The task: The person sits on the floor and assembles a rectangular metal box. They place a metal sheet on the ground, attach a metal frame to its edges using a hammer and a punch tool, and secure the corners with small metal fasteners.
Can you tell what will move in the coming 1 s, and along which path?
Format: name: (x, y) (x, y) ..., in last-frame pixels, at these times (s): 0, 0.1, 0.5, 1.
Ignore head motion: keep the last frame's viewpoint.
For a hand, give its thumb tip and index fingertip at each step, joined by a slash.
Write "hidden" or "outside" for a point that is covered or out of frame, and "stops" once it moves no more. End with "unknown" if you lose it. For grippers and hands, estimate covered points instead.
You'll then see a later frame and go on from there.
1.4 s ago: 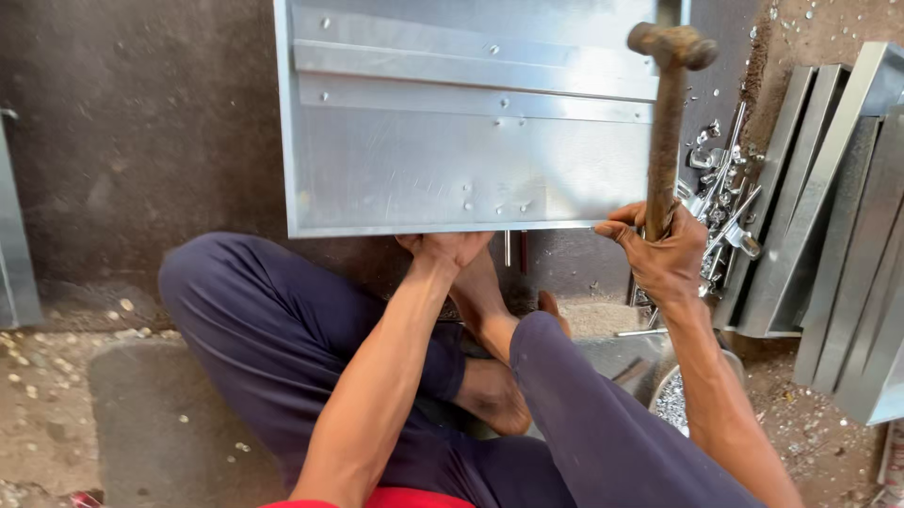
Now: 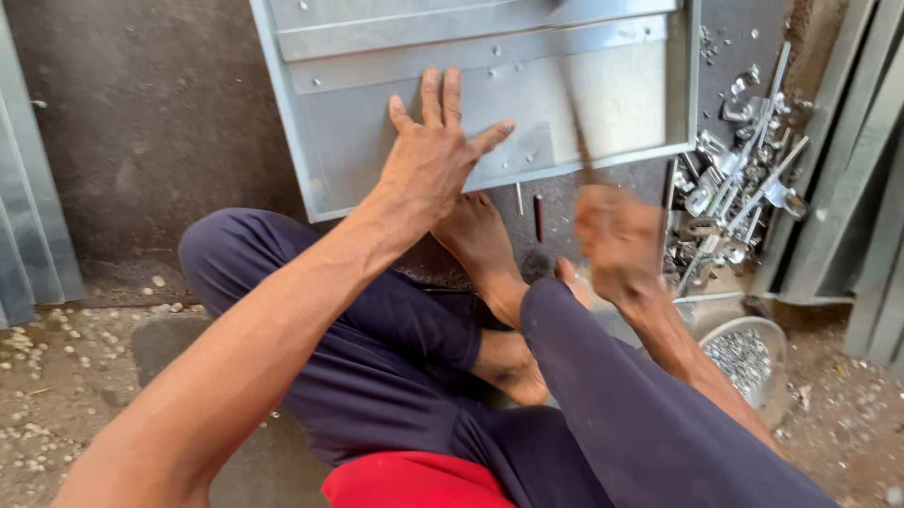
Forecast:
rectangular sheet metal tray: (480, 73) (486, 79) (476, 57) (431, 24)
hammer with wooden handle: (572, 99) (780, 205) (741, 231) (580, 184)
left hand: (447, 170)/(513, 115) (449, 170)/(516, 113) (446, 175)/(508, 114) (422, 155)/(442, 126)
right hand: (575, 192)/(566, 207) (574, 204)/(566, 215) (577, 223)/(576, 226) (602, 242)/(616, 256)

